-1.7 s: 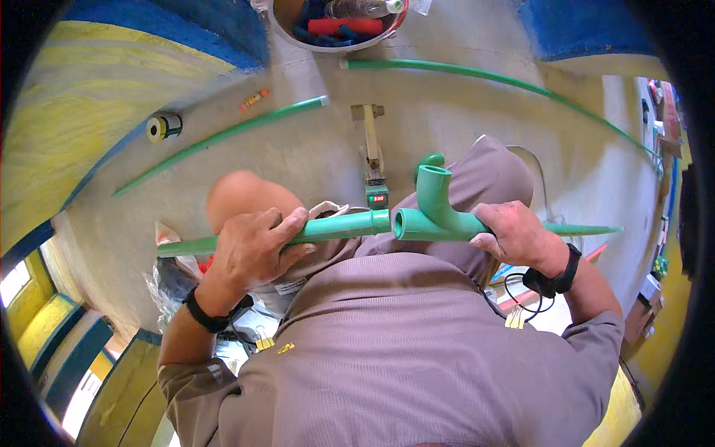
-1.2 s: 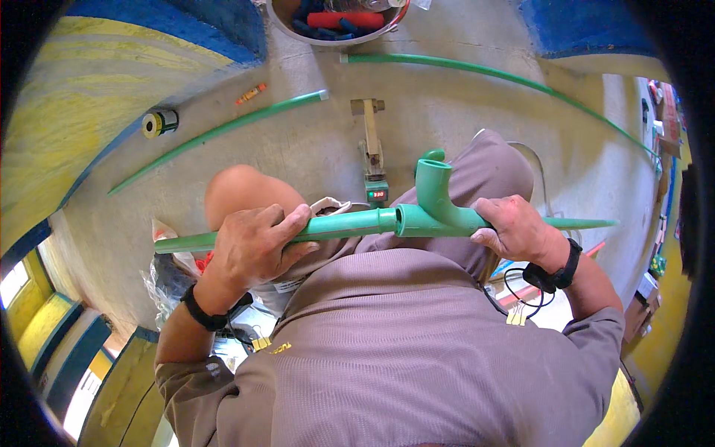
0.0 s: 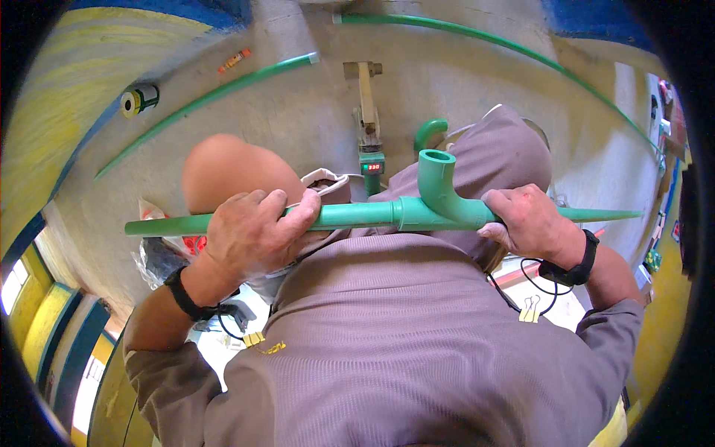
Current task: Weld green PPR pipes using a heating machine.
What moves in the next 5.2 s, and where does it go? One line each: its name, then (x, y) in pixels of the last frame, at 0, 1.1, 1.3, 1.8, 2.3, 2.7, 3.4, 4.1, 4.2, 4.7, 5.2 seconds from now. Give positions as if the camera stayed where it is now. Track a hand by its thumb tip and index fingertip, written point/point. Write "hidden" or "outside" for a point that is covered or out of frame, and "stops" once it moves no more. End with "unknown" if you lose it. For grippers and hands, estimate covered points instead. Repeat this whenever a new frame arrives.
short green PPR pipe: (290, 219) (290, 216) (288, 216) (288, 218) (269, 216) (268, 217) (268, 216) (269, 212) (269, 212) (270, 216) (261, 215)
left hand: (313, 229)/(313, 200) (313, 225)/(319, 200) (313, 228)/(318, 198) (291, 223)/(307, 196) (261, 233)/(259, 200) (264, 235)/(252, 205) (263, 231)/(251, 202) (264, 229)/(252, 203) (262, 231)/(250, 199) (268, 232)/(253, 204) (250, 229)/(239, 196)
right hand: (479, 234)/(492, 209) (477, 236)/(492, 212) (475, 237)/(491, 213) (478, 236)/(495, 211) (499, 234)/(514, 214) (499, 229)/(510, 209) (499, 224)/(510, 204) (497, 222)/(511, 202) (498, 224)/(511, 202) (501, 226)/(511, 202) (506, 227)/(523, 208)

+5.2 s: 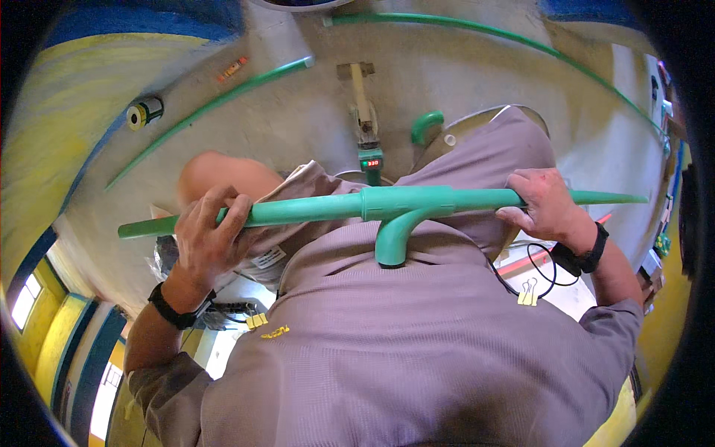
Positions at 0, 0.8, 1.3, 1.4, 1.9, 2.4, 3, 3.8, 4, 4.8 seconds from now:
short green PPR pipe: (266, 213) (272, 210) (270, 211) (269, 210) (269, 209) (269, 211) (268, 213) (270, 136) (319, 81) (446, 55)
green pipe with tee fitting: (480, 199) (470, 189) (467, 187) (467, 185) (465, 186) (464, 187) (460, 187) (507, 130) (552, 105) (565, 98)
left hand: (257, 227)/(245, 197) (274, 229)/(257, 206) (276, 227)/(255, 207) (276, 227)/(254, 207) (276, 228)/(255, 207) (276, 228)/(254, 209) (276, 229)/(254, 208) (201, 181)/(193, 147) (179, 145)/(173, 107) (339, 56)/(333, 49)
right hand: (502, 214)/(518, 194) (486, 205)/(512, 186) (484, 204)/(508, 184) (483, 203)/(507, 182) (481, 202)/(505, 182) (481, 204)/(506, 184) (476, 199)/(504, 182) (523, 155)/(523, 141) (565, 127)/(567, 120) (573, 108)/(573, 100)

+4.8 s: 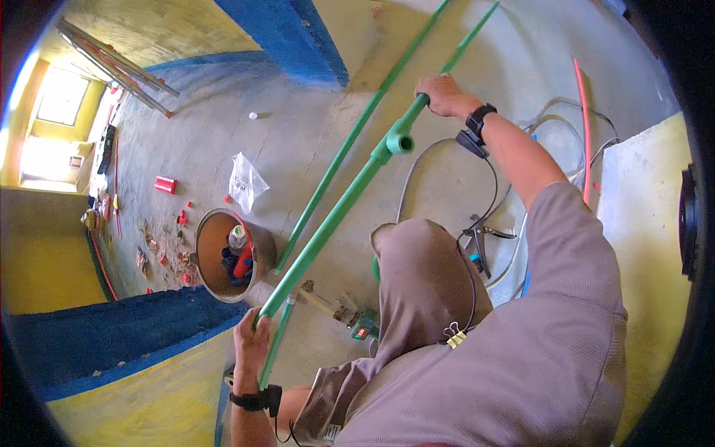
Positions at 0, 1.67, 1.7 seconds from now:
short green PPR pipe: (315, 242) (362, 236) (361, 235)
left hand: (265, 317)/(264, 312) (330, 291)/(332, 299) (329, 291)/(331, 298)
right hand: (428, 104)/(420, 100) (406, 147)/(407, 148) (405, 147)/(407, 148)

